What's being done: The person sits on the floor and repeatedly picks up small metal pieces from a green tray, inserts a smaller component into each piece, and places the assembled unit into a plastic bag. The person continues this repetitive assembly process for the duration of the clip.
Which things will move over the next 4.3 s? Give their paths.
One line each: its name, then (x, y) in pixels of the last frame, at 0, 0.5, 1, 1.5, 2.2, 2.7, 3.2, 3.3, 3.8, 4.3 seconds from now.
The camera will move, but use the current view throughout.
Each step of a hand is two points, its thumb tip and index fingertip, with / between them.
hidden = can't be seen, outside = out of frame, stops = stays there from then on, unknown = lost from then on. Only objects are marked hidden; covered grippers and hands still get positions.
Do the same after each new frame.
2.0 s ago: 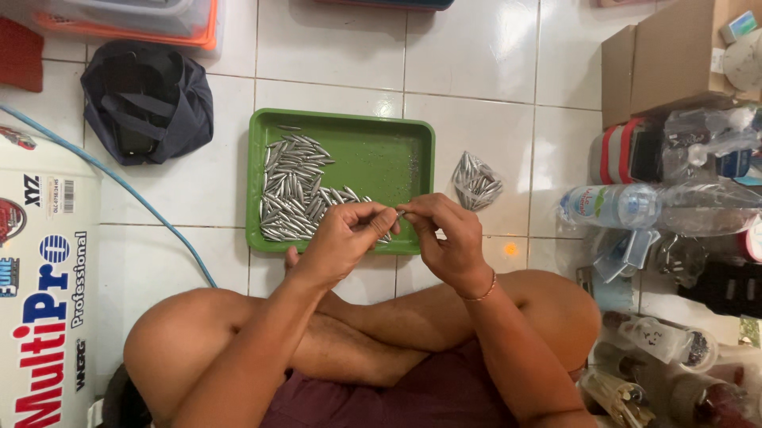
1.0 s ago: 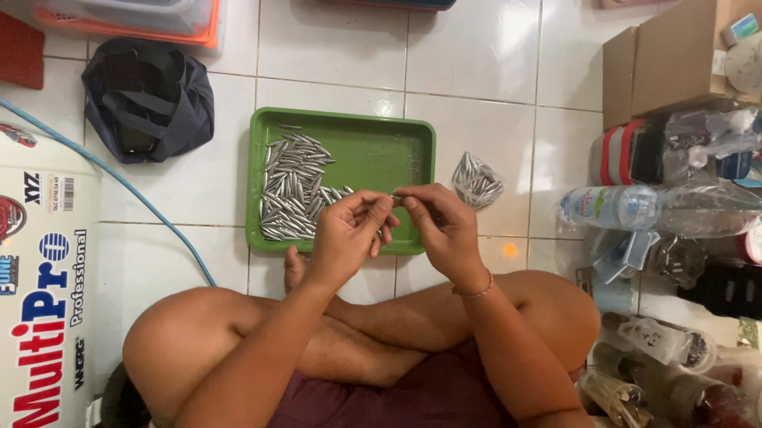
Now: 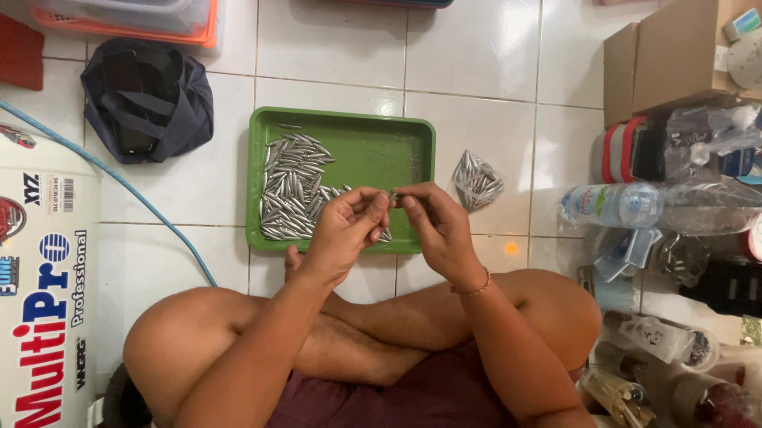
small dark metal blade tool: (396, 196) (398, 202) (397, 215) (408, 206) (421, 195) (430, 195) (431, 189) (429, 192) (431, 188) (398, 194)
tapered silver metal piece: (389, 200) (390, 206) (390, 217) (383, 195) (392, 201) stops
left hand: (386, 196)/(393, 199) (387, 200)/(393, 204) (390, 217)/(393, 222) (377, 192)/(387, 199) (390, 202)/(398, 220) (392, 208)/(391, 207) (392, 205)/(393, 213) (391, 204)/(394, 214) (386, 199)/(402, 202) (386, 198)/(391, 196)
right hand: (409, 197)/(396, 190) (403, 204)/(396, 197) (400, 211)/(394, 212) (430, 186)/(414, 176) (397, 197)/(395, 194) (404, 200)/(403, 195) (405, 197)/(400, 194) (400, 199)/(401, 194) (413, 188)/(410, 174) (403, 197)/(393, 183)

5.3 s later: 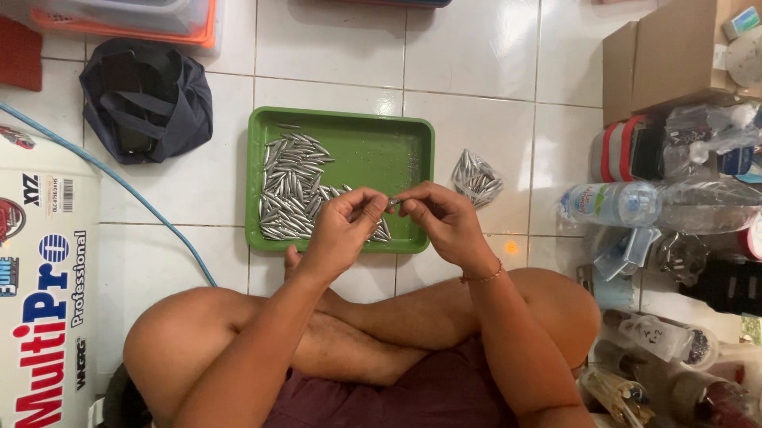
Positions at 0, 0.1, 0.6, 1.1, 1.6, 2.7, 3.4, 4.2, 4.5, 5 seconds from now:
left hand: (383, 198)/(391, 207) (386, 200)/(393, 208) (388, 208)/(393, 223) (390, 213)/(396, 223) (388, 199)/(400, 210) (378, 197)/(383, 205) (378, 193)/(385, 196) (365, 224)/(356, 237) (369, 218)/(358, 225) (378, 226)/(377, 233)
right hand: (405, 201)/(397, 198) (405, 202)/(398, 202) (404, 210)/(397, 214) (401, 211)/(394, 213) (406, 194)/(392, 191) (401, 192)/(388, 185) (407, 186)/(404, 178) (480, 206)/(487, 199) (475, 203)/(492, 203) (484, 223)/(489, 228)

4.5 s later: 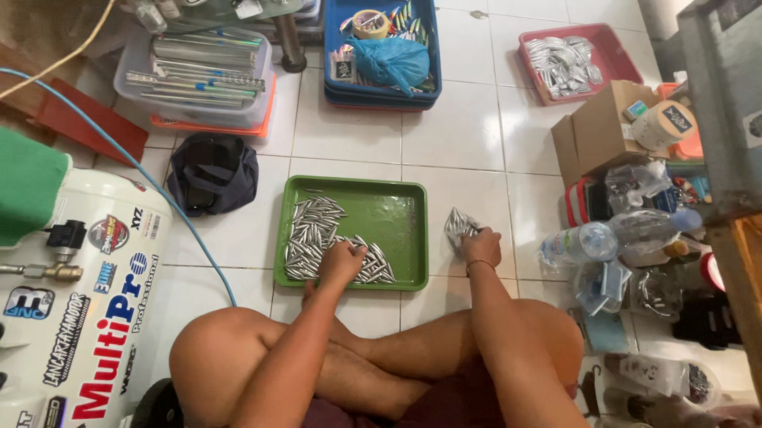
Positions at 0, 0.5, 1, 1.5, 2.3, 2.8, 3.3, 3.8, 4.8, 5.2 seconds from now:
small dark metal blade tool: hidden hidden (495, 224) (415, 241) (385, 225) (383, 228) (407, 227) (381, 228) stops
tapered silver metal piece: hidden hidden (462, 226) (375, 224) stops
left hand: (366, 251)/(357, 258) (373, 253)/(372, 261) (371, 244)/(373, 254) (374, 230)/(378, 221) (376, 227)/(383, 232) (377, 229)/(384, 239) (380, 235)/(387, 234) (374, 228)/(380, 230) (374, 228)/(376, 227) (379, 235)/(376, 234)
right hand: (462, 236)/(478, 236) (472, 253)/(477, 258) (470, 231)/(473, 222) (376, 243)/(385, 234) (389, 229)/(380, 215) (388, 228)/(381, 220) (390, 227)/(388, 223) (389, 231)/(382, 221) (392, 230)/(384, 219) (386, 228)/(380, 219)

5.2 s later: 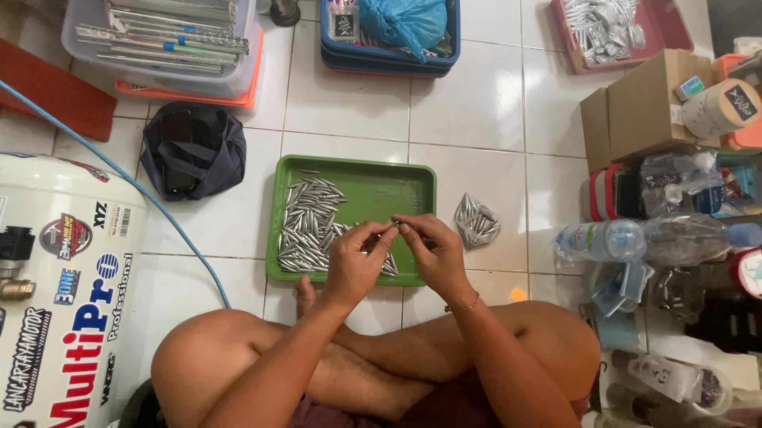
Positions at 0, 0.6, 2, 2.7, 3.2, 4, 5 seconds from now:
small dark metal blade tool: (399, 224) (398, 232) hidden (419, 236) (399, 230) (399, 239) (419, 234)
left hand: (395, 232)/(392, 231) (389, 228)/(395, 233) (385, 222)/(391, 228) (393, 232)/(397, 228) (395, 237)/(392, 231) (393, 245)/(394, 245) (382, 222)/(389, 226)
right hand: (402, 225)/(396, 215) (405, 230)/(396, 223) (413, 220)/(405, 213) (423, 221)/(410, 220) (407, 229)/(399, 218) (405, 243)/(397, 238) (424, 220)/(405, 210)

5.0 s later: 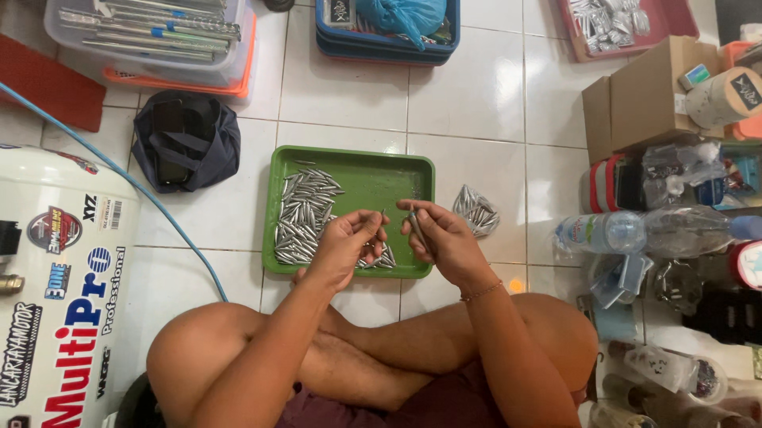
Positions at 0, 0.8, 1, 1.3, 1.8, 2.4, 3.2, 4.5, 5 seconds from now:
small dark metal blade tool: (417, 227) (408, 233) (419, 227) (410, 216) (394, 221) (395, 221) (396, 230) (417, 220) (418, 220)
tapered silver metal piece: (381, 216) (377, 214) (383, 224) (390, 229) (388, 223) (389, 223) stops
left hand: (380, 215)/(386, 218) (379, 218)/(385, 214) (389, 230)/(388, 223) (387, 225)/(393, 231) (384, 222)/(391, 230) (387, 221)/(394, 231) stops
right hand: (422, 213)/(403, 203) (383, 234)/(386, 230) (396, 229)/(398, 223) (403, 220)/(398, 203) (399, 225)/(394, 209) (399, 223)/(395, 212) (401, 228)/(395, 221) stops

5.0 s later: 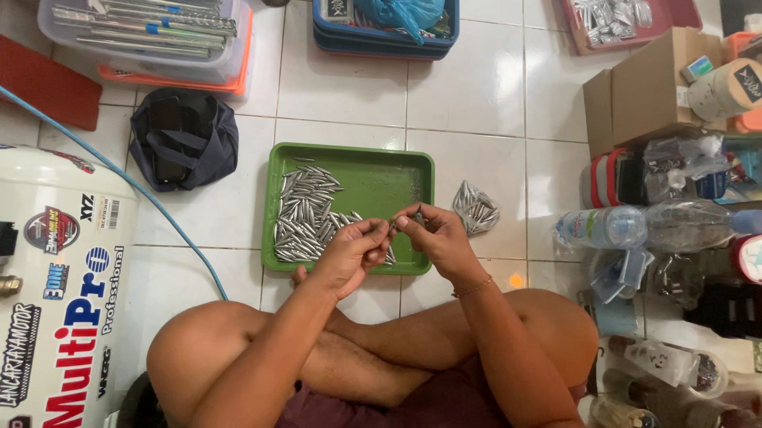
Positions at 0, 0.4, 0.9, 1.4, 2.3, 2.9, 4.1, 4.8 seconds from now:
small dark metal blade tool: (418, 216) (401, 219) (395, 228) (396, 227) (469, 199) (487, 208) (490, 206) (441, 217)
tapered silver metal piece: (392, 225) (386, 221) (389, 225) (390, 228) (363, 207) hidden hidden hidden
left hand: (388, 223)/(392, 228) (382, 219)/(389, 222) (387, 221)/(393, 225) (391, 227)/(393, 231) (357, 215)/(358, 207) (353, 239)/(354, 234) (368, 232)/(364, 227) (405, 231)/(413, 229)
right hand: (398, 220)/(396, 216) (410, 218)/(397, 207) (400, 226)/(392, 216) (401, 228)/(396, 221) (460, 200)/(461, 196) (474, 217)/(487, 210) (478, 212)/(482, 209) (418, 218)/(417, 215)

